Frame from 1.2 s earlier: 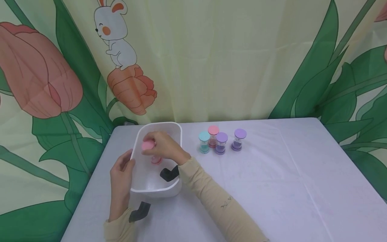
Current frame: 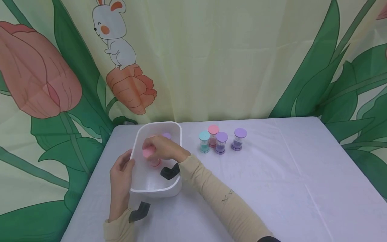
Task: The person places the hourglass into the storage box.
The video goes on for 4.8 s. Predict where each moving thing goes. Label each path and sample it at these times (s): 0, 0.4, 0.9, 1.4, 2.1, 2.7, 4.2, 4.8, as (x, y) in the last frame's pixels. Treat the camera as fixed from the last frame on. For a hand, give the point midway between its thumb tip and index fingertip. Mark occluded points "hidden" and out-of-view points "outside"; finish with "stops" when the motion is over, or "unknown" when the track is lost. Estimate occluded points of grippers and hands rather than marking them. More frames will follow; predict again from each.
right hand: (148, 154) (148, 156) (145, 152) (153, 147) (167, 143) (183, 141) (212, 134) (218, 135)

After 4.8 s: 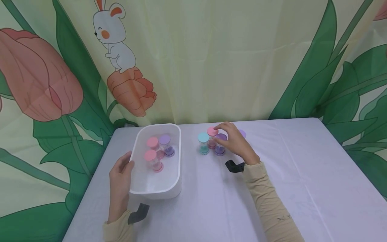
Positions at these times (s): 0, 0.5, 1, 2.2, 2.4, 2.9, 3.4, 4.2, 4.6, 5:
purple hourglass: (221, 145) (221, 145) (220, 144) (217, 139) (215, 139) (214, 137) (212, 135) (195, 131) (188, 128) (181, 127)
right hand: (217, 136) (217, 139) (219, 140) (216, 134) (215, 133) (213, 131) (212, 130) (193, 125) (185, 122) (178, 121)

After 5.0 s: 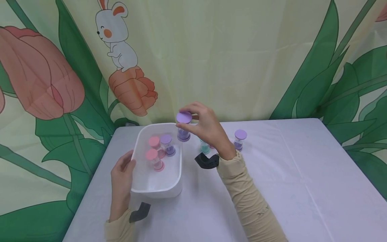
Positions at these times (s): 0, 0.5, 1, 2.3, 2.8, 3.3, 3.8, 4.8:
purple hourglass: (184, 126) (175, 130) (170, 135) (164, 149) (163, 153) (164, 156) stops
right hand: (180, 120) (170, 124) (165, 129) (158, 143) (156, 148) (157, 153) (158, 155) (162, 155)

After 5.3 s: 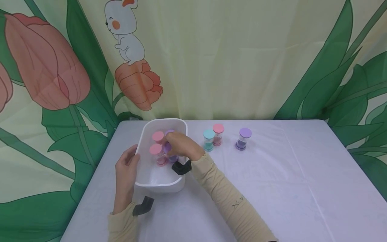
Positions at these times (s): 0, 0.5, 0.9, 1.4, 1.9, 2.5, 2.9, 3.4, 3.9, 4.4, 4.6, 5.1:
right hand: (167, 151) (171, 144) (176, 139) (190, 137) (205, 134) (223, 132) (237, 129) (244, 131) (244, 134) (244, 134) (244, 134) (241, 131)

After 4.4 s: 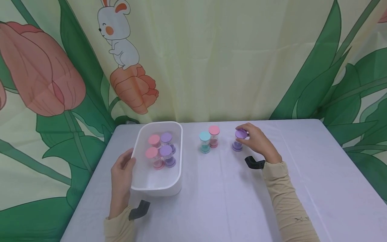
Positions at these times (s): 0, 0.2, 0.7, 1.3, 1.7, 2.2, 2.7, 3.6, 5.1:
purple hourglass: (239, 141) (238, 140) (236, 137) (227, 132) (219, 131) (206, 130) (193, 129) (174, 136) (151, 158)
right hand: (240, 135) (239, 135) (236, 132) (227, 128) (219, 127) (206, 127) (192, 126) (172, 133) (146, 153)

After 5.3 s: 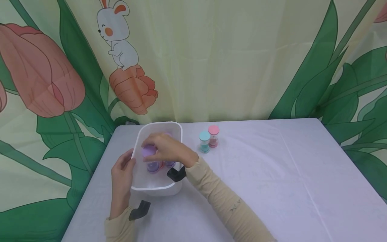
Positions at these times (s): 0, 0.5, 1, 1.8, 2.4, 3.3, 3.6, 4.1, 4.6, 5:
purple hourglass: (151, 159) (150, 164) (150, 168) stops
right hand: (144, 156) (143, 161) (144, 167) (148, 166) (147, 161) (165, 147) (172, 143) (184, 139) (197, 137) (206, 134)

